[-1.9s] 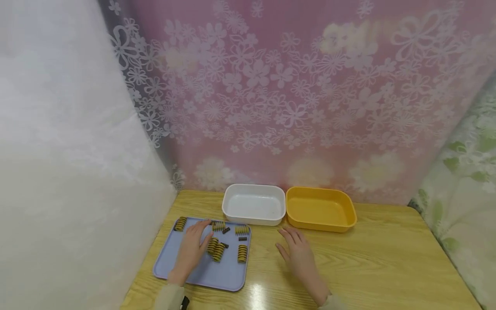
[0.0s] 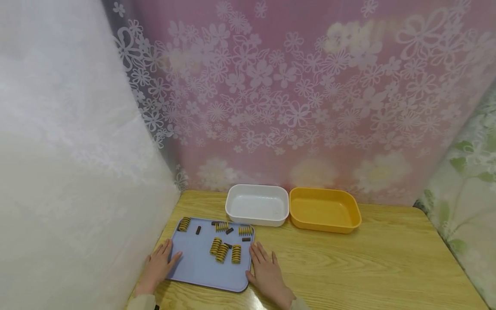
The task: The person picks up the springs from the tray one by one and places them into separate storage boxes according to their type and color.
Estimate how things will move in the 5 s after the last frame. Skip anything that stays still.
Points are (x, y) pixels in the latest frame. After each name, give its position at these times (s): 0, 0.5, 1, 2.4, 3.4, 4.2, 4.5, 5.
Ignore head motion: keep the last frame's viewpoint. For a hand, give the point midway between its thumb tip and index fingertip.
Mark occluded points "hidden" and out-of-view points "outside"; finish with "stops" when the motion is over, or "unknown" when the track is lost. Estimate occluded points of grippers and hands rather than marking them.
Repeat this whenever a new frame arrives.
lavender tray: (210, 253) (218, 255) (227, 256) (246, 260) (257, 260) (265, 261) (269, 261) (276, 261)
left hand: (182, 245) (188, 248) (194, 250) (210, 255) (218, 255) (227, 255) (230, 255) (237, 255)
right hand: (253, 259) (262, 260) (273, 259) (295, 263) (304, 264) (314, 264) (317, 265) (325, 266)

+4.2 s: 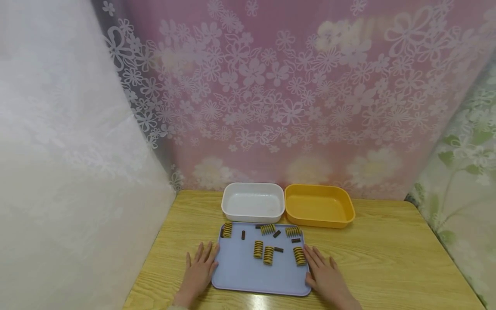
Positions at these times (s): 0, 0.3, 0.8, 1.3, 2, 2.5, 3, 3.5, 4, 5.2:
lavender tray: (261, 257) (265, 258) (272, 258) (279, 259) (286, 260) (291, 260) stops
large yellow spring: (227, 230) (227, 230) (227, 230) (227, 230) (227, 230) (227, 230) (227, 230) (227, 230) (227, 230) (257, 225)
left hand: (224, 253) (227, 253) (234, 253) (240, 253) (247, 253) (251, 254) unknown
right hand: (310, 260) (312, 260) (320, 261) (326, 261) (334, 263) (339, 263) (341, 263) (339, 259) (336, 250) (334, 250)

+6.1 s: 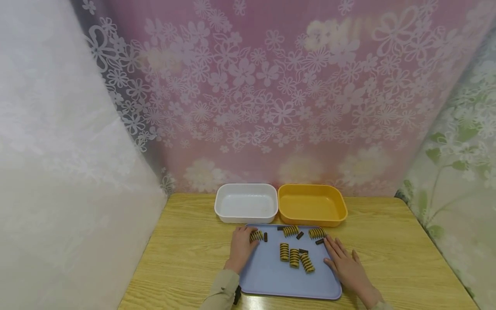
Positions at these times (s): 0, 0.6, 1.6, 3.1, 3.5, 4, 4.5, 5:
large yellow spring: (257, 235) (261, 239) (254, 230) (246, 209) (245, 210) (244, 209) (245, 213) (245, 213)
left hand: (263, 235) (269, 240) (265, 229) (253, 210) (252, 211) (250, 207) (248, 197) (249, 206)

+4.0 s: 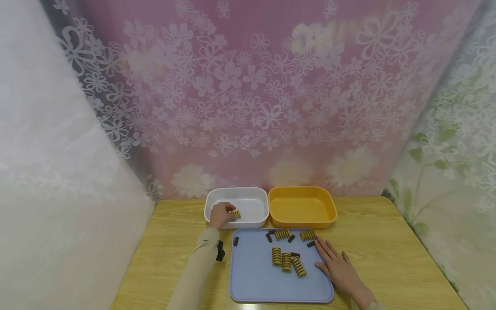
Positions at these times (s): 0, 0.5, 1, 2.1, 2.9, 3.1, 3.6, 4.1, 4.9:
small brown spring: (236, 241) (236, 241) (236, 241) (234, 239) (241, 245) (242, 246) (247, 236) (257, 222) (282, 203)
left hand: (241, 211) (238, 202) (239, 211) (242, 235) (248, 245) (249, 245) (255, 237) (265, 222) (289, 203)

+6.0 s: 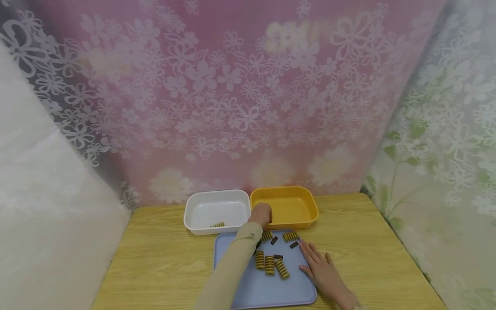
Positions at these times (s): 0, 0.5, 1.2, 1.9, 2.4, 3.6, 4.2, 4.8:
small brown spring: (251, 242) (251, 242) (251, 242) (250, 242) (250, 242) (253, 233) (261, 220) (270, 213)
left hand: (275, 219) (279, 206) (268, 217) (261, 237) (257, 242) (262, 233) (270, 220) (277, 213)

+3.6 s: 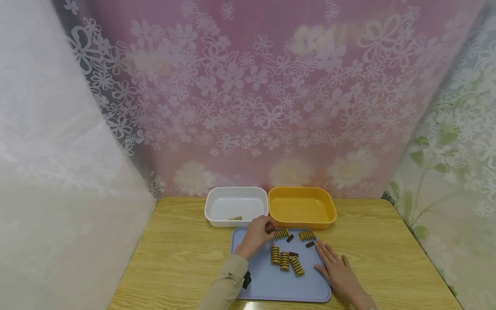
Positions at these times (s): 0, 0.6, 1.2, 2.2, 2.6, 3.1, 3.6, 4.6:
small brown spring: (270, 228) (279, 217) (288, 210) (288, 218) stops
left hand: (279, 230) (288, 217) (295, 211) (294, 215) (299, 206) (294, 211) (290, 226) (290, 235)

